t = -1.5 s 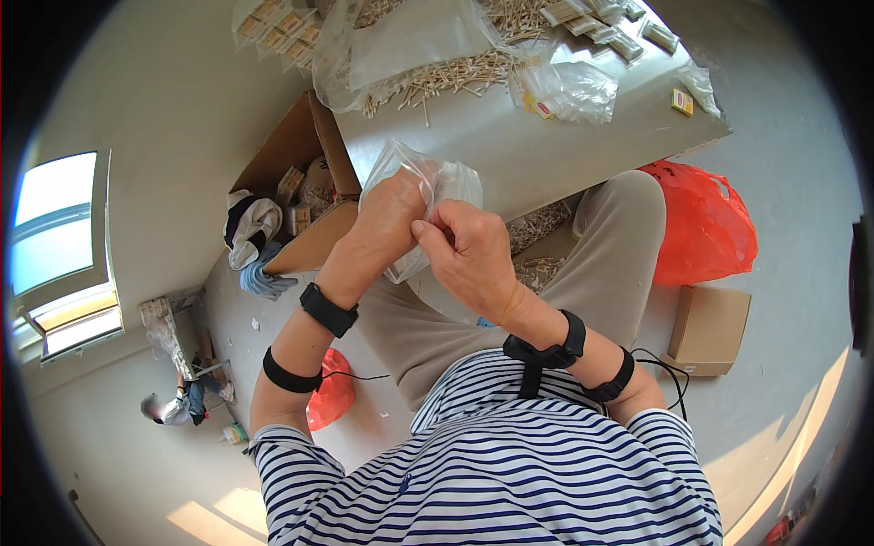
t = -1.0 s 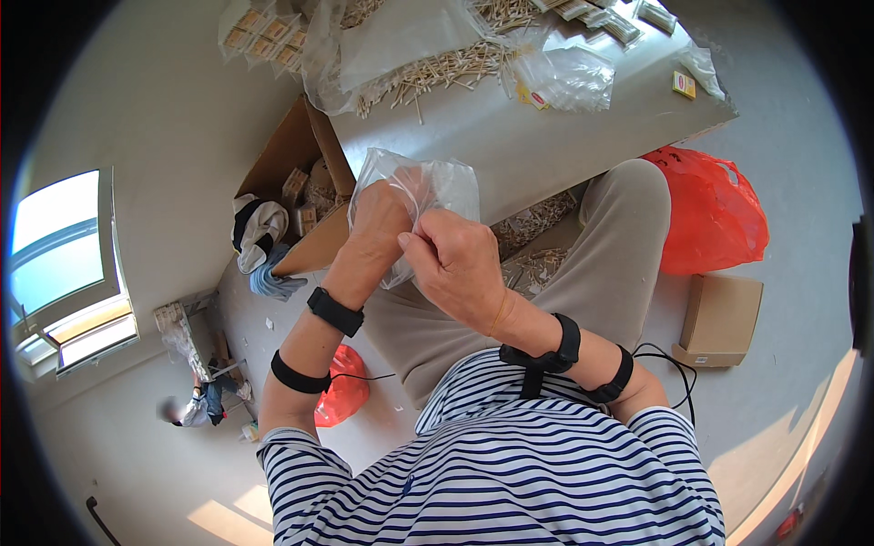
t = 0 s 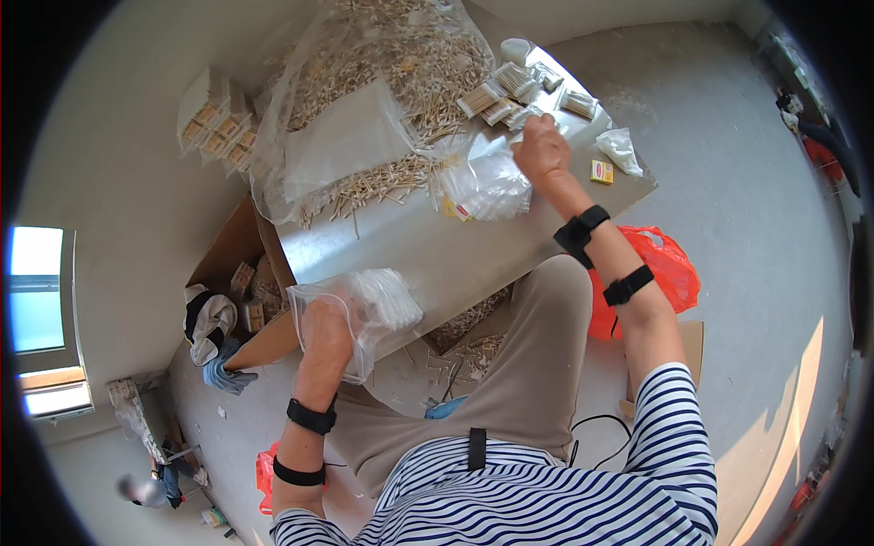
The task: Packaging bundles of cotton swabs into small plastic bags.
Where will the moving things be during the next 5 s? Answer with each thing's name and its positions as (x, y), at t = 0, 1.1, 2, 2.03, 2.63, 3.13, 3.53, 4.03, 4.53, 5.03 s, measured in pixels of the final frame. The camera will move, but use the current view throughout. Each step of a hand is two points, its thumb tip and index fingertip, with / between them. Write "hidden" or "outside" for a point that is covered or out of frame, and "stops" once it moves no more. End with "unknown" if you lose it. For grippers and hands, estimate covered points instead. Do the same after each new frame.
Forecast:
large clear zip bag of swab packs: (363, 311) (336, 317) (336, 317) (336, 317) (336, 317) (336, 317) (343, 331) (353, 313) (360, 319) (366, 318)
small yellow-label cotton swab pack: (526, 120) (441, 398) (390, 456) (391, 455) (385, 457) (375, 462) (247, 384) (352, 322) (358, 324) hidden
left hand: (357, 306)/(351, 301) (392, 383)/(399, 350) (374, 421)/(382, 398) (374, 421)/(382, 399) (369, 430)/(386, 408) (365, 432)/(373, 406) (345, 351)/(336, 356) (340, 351)/(338, 352) (343, 357)/(341, 356) (372, 365)/(363, 366)
right hand: (514, 144)/(523, 132) (504, 363)/(441, 373) (441, 413)/(413, 422) (441, 411)/(413, 420) (435, 414)/(412, 428) (426, 435)/(400, 425) (295, 384)/(288, 332) (399, 310)/(374, 295) (395, 320)/(384, 308) (397, 316)/(391, 309)

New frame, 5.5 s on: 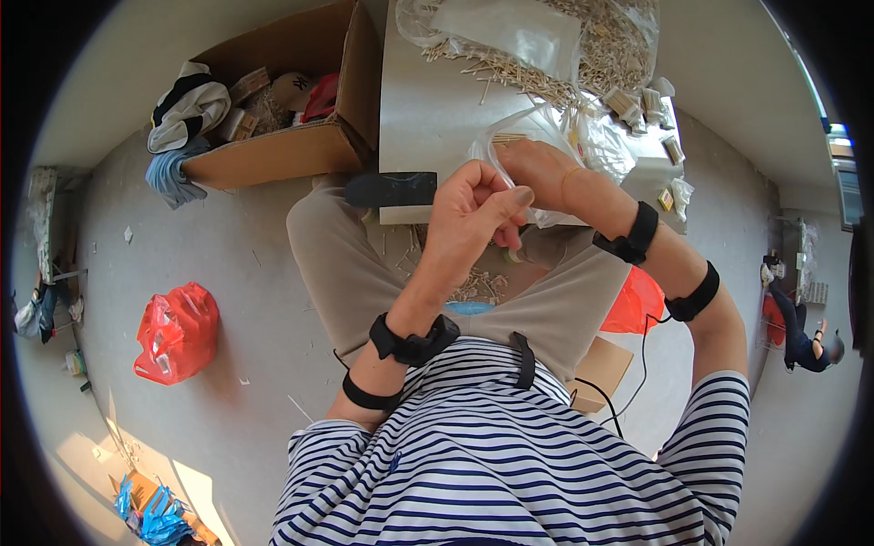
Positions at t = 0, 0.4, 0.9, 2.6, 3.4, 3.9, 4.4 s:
large clear zip bag of swab packs: (526, 161) (512, 160) (501, 171) (497, 158) (529, 149) stops
left hand: (512, 192)/(503, 198) (453, 131)/(461, 130) (457, 129)/(475, 128) (540, 188)/(527, 189) (516, 191)/(502, 197) (445, 220)/(432, 222) (464, 196)/(455, 196)
right hand: (515, 188)/(506, 175) (595, 129)/(579, 114) (515, 149)/(503, 130) (530, 189)/(516, 164) (610, 119)/(609, 111) (617, 116)/(620, 104) (628, 121)/(630, 105)

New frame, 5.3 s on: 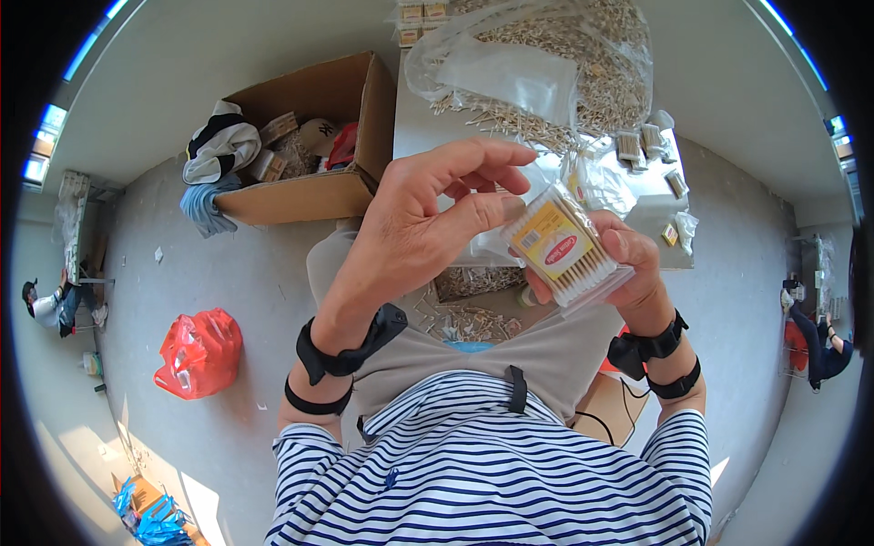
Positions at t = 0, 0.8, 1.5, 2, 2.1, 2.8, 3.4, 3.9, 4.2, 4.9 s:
large clear zip bag of swab packs: (494, 218) (494, 218) (494, 218) (494, 218) (494, 218) (494, 218) (494, 218) (494, 218) (506, 209) (517, 196)
small yellow-label cotton swab pack: (563, 248) (552, 303) (546, 304) (532, 262) (529, 263) (524, 265) (530, 334) (520, 193) (505, 209) hidden
left hand: (501, 202)/(517, 155) (503, 284)/(543, 253) (501, 276)/(528, 256) (494, 258)/(512, 227) (494, 266)/(512, 230) (493, 268)/(505, 232) (507, 329)/(534, 317) (489, 215)/(465, 198) (487, 207)/(477, 187) (489, 216)/(484, 190)
right hand: (619, 234)/(532, 240) (580, 261)/(539, 287) (577, 243)/(533, 288) (581, 221)/(546, 241) (580, 221)/(543, 243) (573, 222)/(533, 239) (543, 344)/(507, 320) (542, 217)/(538, 198) (521, 200)/(513, 194) (512, 207)/(511, 197)

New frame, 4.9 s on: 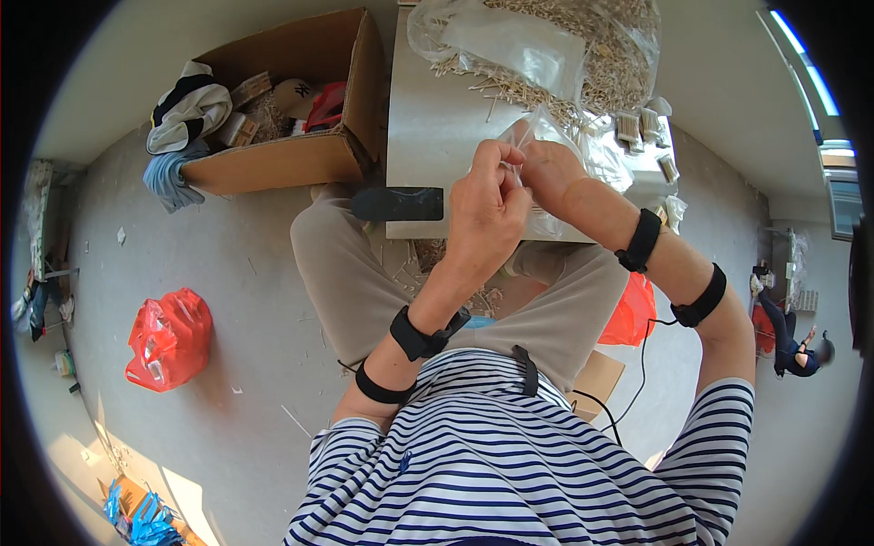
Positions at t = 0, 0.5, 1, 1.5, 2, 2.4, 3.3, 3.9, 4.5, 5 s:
small yellow-label cotton swab pack: (627, 127) (627, 127) (627, 127) (637, 126) (625, 226) (571, 288) (565, 240) (559, 242) (548, 258) (553, 268)
left hand: (518, 189)/(515, 162) (516, 189)/(511, 162) (494, 196)/(473, 163) (506, 189)/(489, 162) (567, 242)/(560, 208) (554, 243)/(563, 208) (535, 251)/(537, 198) (528, 253)/(532, 202) (507, 235)/(516, 194) (517, 258)/(533, 234)
right hand: (526, 179)/(525, 169) (517, 178)/(514, 172) (632, 136)/(640, 138) (637, 139)/(645, 138) (632, 255)/(647, 253) (590, 304)/(603, 313) (614, 244)/(582, 218) (607, 246)/(575, 225) (598, 251)/(572, 233) (596, 236)/(568, 222)

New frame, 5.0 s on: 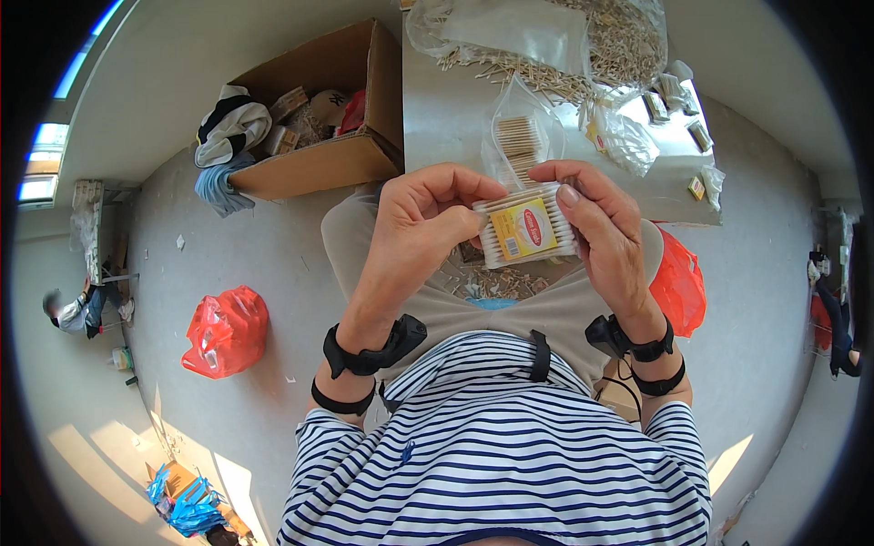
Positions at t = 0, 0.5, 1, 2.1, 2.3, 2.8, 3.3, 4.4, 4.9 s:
small yellow-label cotton swab pack: (526, 228) (521, 230) (520, 230) (544, 271) (543, 109) (520, 148) (520, 157) hidden hidden
left hand: (481, 219)/(500, 195) (479, 216)/(495, 195) (475, 225)/(495, 196) (522, 261)/(541, 239) (491, 173)/(473, 156) (495, 158)/(488, 147) (495, 157)/(488, 150) (467, 160)/(442, 133) (470, 146)/(450, 122)
right hand: (567, 189)/(539, 179) (560, 197)/(535, 188) (561, 196)/(536, 183) (554, 291)/(535, 256) (532, 140)/(527, 118) (539, 177)/(529, 157) (524, 174)/(517, 173) (696, 145)/(700, 135) (701, 137)/(682, 125)

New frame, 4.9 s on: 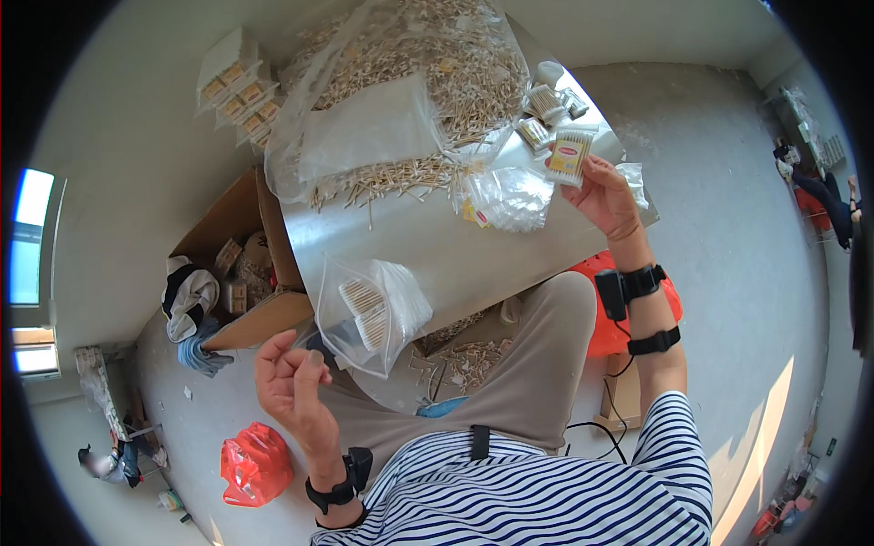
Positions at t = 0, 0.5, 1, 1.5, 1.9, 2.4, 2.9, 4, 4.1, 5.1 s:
small yellow-label cotton swab pack: (569, 156) (393, 388) (303, 467) (271, 463) (335, 457) (331, 460) (343, 451) (366, 482) (368, 485) (357, 331)
left hand: (307, 355)/(288, 336) (347, 420)/(322, 400) (363, 425)/(337, 440) (301, 419)/(294, 405) (299, 419)/(300, 406) (334, 413)/(337, 404) (334, 395)/(350, 381) (378, 447)/(376, 426) (381, 454)/(379, 432) (337, 318)/(327, 302)
right hand: (582, 160)/(560, 152) (485, 328)/(389, 295) (379, 412)/(329, 369) (364, 413)/(323, 375) (393, 385)/(356, 382) (405, 359)/(361, 378) (398, 356)/(381, 382) (421, 465)/(399, 430) (422, 470)/(398, 432) (375, 297)/(375, 288)

